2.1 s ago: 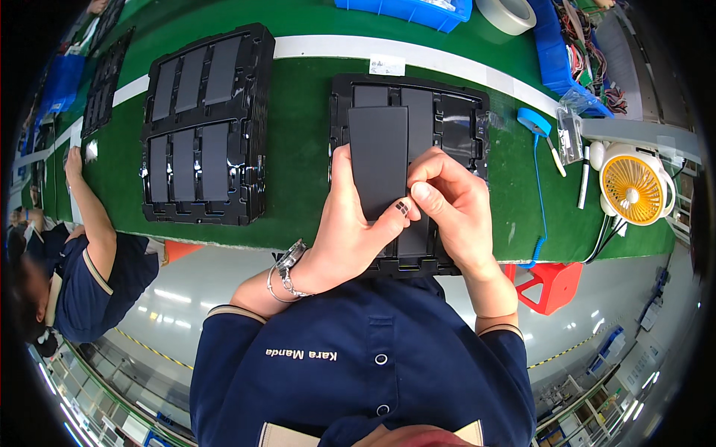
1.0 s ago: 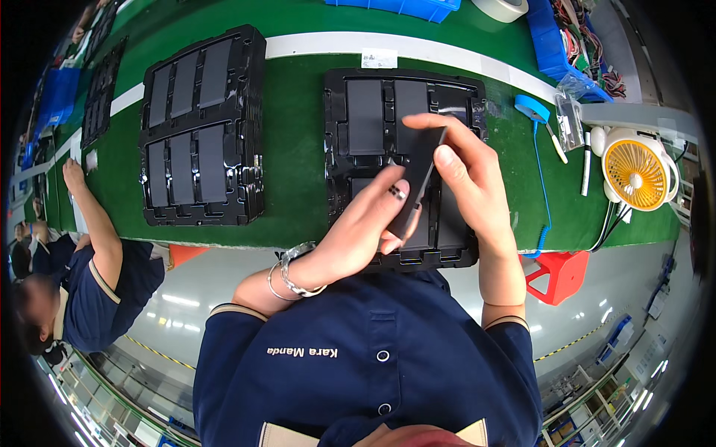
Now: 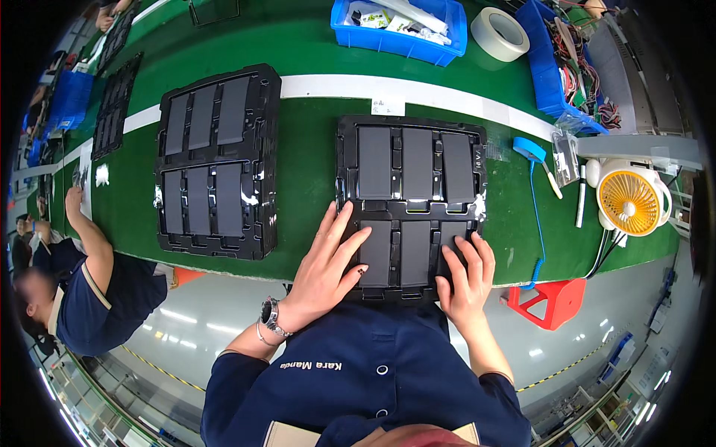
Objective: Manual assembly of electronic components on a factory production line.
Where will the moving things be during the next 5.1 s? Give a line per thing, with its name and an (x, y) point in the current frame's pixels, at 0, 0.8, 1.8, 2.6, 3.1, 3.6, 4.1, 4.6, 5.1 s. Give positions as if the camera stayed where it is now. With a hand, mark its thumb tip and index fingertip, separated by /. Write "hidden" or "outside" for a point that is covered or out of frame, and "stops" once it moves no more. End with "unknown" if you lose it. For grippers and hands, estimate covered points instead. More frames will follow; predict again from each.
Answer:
dark gray rectangular casing: (375, 253) (375, 253) (375, 253) (358, 183) (340, 183) (340, 184) (337, 198) (339, 201) (347, 201)
black plastic six-slot tray: (411, 208) (388, 151) (390, 150) (382, 153) stops
stack of black plastic trays: (216, 160) (216, 160) (204, 131) stops
left hand: (360, 268)/(366, 230) (336, 219)/(342, 180) (256, 196)/(261, 178) (320, 211)/(340, 189) (348, 230)/(320, 182) (349, 229)/(315, 185) (353, 238)/(321, 195) (353, 239)/(320, 199) (359, 247)/(329, 197)
right hand: (440, 271)/(448, 249) (439, 186)/(444, 159) (368, 236)/(356, 191) (350, 241)/(331, 227) (354, 216)/(355, 220) (352, 216)/(352, 215) (357, 223)/(356, 226) (359, 224)/(356, 225) (361, 228)/(362, 230)

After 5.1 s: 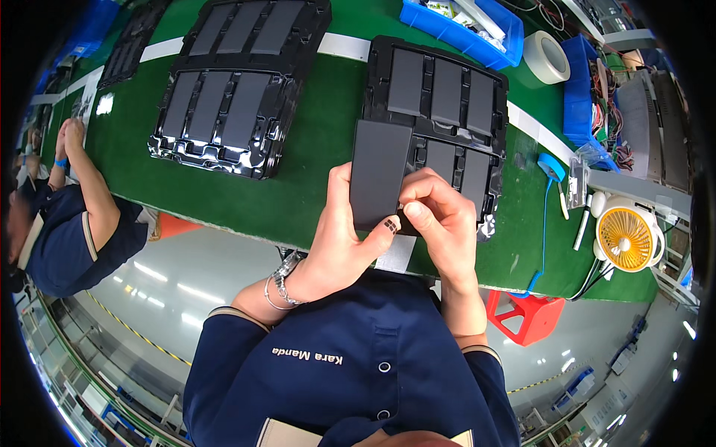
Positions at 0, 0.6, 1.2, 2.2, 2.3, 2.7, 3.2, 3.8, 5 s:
dark gray rectangular casing: (379, 174) (404, 198) (392, 181) hidden hidden hidden hidden hidden (400, 169)
dark gray rectangular casing: (440, 163) (439, 175) (438, 186) (392, 170) (392, 171) (390, 176) (399, 183) (392, 180) (434, 216)
left hand: (391, 223)/(369, 165) (377, 192)/(411, 205) (368, 206)/(380, 176) (392, 194)/(391, 161) (402, 205)/(389, 158) (398, 222)/(379, 165) (401, 232)/(382, 165) (401, 227)/(383, 168) (422, 212)/(434, 222)
right hand: (403, 203)/(401, 206) (424, 181)/(420, 162) (435, 212)/(443, 161) (423, 200)/(420, 201) (421, 202)/(417, 206) (413, 211)/(419, 209) (411, 216)/(418, 212) (410, 211)/(412, 213) (456, 189)/(442, 175)

